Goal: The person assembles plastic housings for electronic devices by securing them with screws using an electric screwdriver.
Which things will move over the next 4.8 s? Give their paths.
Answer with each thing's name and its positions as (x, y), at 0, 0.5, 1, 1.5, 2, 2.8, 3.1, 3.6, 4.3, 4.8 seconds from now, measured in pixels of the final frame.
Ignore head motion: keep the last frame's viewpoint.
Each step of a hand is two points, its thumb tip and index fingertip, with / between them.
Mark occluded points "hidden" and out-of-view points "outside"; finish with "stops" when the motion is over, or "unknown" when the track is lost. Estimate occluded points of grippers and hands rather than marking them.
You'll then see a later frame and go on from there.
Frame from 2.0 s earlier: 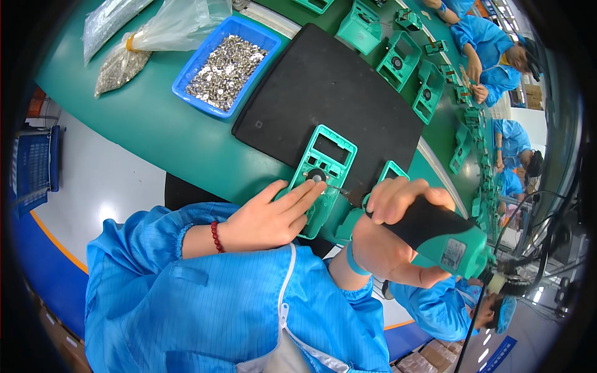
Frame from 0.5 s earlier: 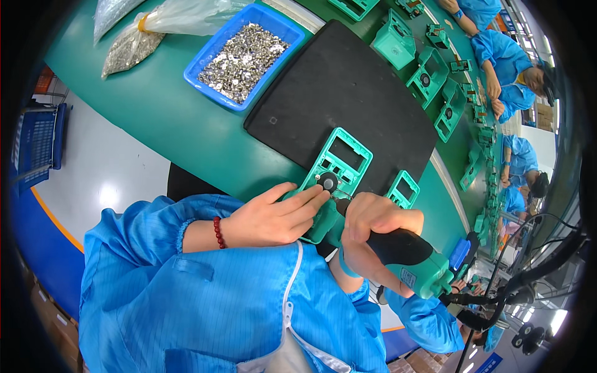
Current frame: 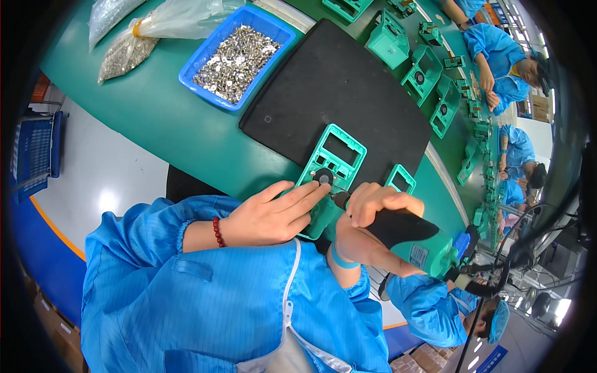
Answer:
green and black electric screwdriver: (410, 235) (420, 219) (406, 201) (402, 200) (397, 212) (425, 256) (467, 281) (469, 261) (464, 248) (450, 237)
green plastic housing with speaker: (326, 179) (326, 179) (327, 178) (325, 178) (327, 180) (325, 186) (340, 196) outside (385, 11) (385, 11)
left hand: (297, 218)/(297, 213) (296, 219)/(295, 210) (299, 220)/(302, 211) (300, 219)/(305, 208) (299, 219)/(314, 205) (290, 217)/(288, 212) (277, 237)/(279, 227) (322, 10)/outside (392, 93)/(395, 90) (425, 110)/(430, 97)
right hand: (423, 284)/(392, 202) (445, 272)/(402, 171) (441, 255)/(385, 158) (434, 266)/(373, 164) (413, 275)/(361, 187) (431, 302)/(418, 204) (467, 314)/(474, 248) (469, 285)/(471, 231) (463, 276)/(466, 218) (449, 264)/(451, 207)

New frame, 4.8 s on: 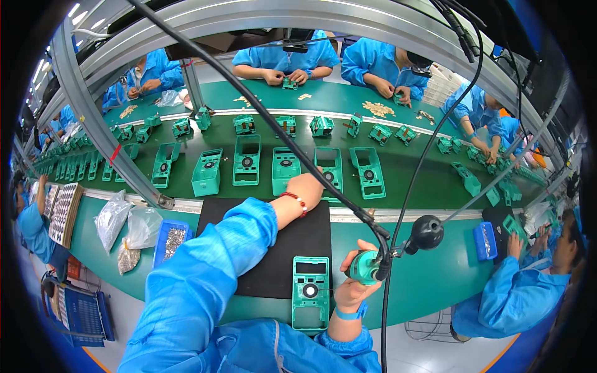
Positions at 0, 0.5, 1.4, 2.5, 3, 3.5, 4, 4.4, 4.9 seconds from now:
green and black electric screwdriver: (366, 267) (366, 263) (361, 265) (247, 304) (209, 313) (205, 314) (212, 316) (216, 317) (241, 280)
green plastic housing with speaker: (328, 173) (341, 161) (240, 291) (230, 287) stops
left hand: (321, 187)/(316, 175) (327, 172)/(319, 154) (251, 286)/(264, 284) (190, 278)/(188, 275) (243, 309)/(237, 302) (240, 310)/(230, 305) (240, 311)/(233, 305) (244, 322)/(238, 308) (178, 259)/(176, 255)
right hand: (363, 293)/(362, 240) (361, 290)/(365, 237) (368, 286)/(361, 237) (262, 346)/(247, 266) (197, 316)/(214, 288) (194, 324)/(207, 296) (201, 324)/(215, 297) (203, 325)/(218, 298) (225, 274)/(237, 261)

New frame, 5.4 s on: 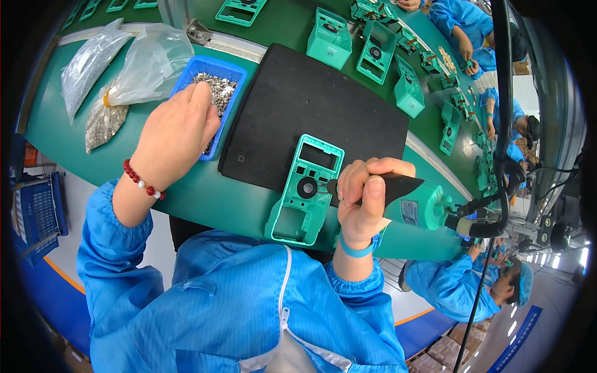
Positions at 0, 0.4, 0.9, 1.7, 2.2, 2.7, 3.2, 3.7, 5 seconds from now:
green and black electric screwdriver: (407, 199) (399, 198) (395, 190) (429, 257) (420, 268) (406, 271) (391, 230) (391, 219) (400, 274)
left hand: (209, 108)/(200, 108) (283, 216)/(284, 205) (295, 215)/(300, 204) (303, 216)/(304, 206) (308, 223)/(309, 213) (311, 228)/(312, 209) (203, 118)/(201, 114) (236, 130)/(224, 121) (305, 220)/(301, 205)
right hand: (375, 180)/(376, 163) (361, 178)/(367, 165) (342, 171)/(361, 160) (413, 266)/(406, 224) (404, 286)/(393, 239) (372, 284)/(371, 239) (366, 226)/(363, 200) (364, 217)/(359, 193) (374, 286)/(373, 240)

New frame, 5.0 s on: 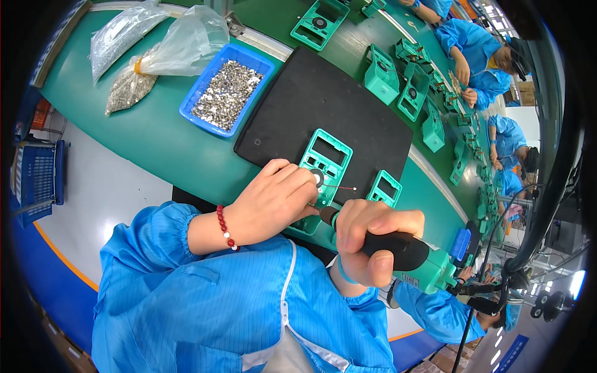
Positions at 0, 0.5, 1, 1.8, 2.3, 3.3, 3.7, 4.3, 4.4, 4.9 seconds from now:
green and black electric screwdriver: (406, 256) (400, 246) (397, 235) (382, 176) (367, 172) (429, 263) (426, 276) (419, 267) (438, 270) (451, 277)
green plastic housing with speaker: (316, 180) (316, 180) (316, 180) (316, 180) (316, 180) (316, 180) (316, 180) (315, 180) (312, 180) (401, 91)
left hand: (310, 213)/(310, 197) (305, 209)/(308, 197) (301, 208)/(310, 186) (230, 102)/(225, 101) (265, 121)/(248, 118) (316, 213)/(316, 204) (314, 221)/(315, 212) (313, 239)/(330, 195) (290, 244)/(299, 215) (374, 116)/(383, 105)
right hand: (381, 264)/(381, 224) (370, 256)/(370, 214) (368, 250)/(366, 203) (355, 164)/(353, 148) (325, 160)/(335, 149) (412, 265)/(406, 225) (398, 284)/(398, 242) (379, 274)/(395, 237) (420, 273)/(419, 241) (434, 270)/(438, 255)

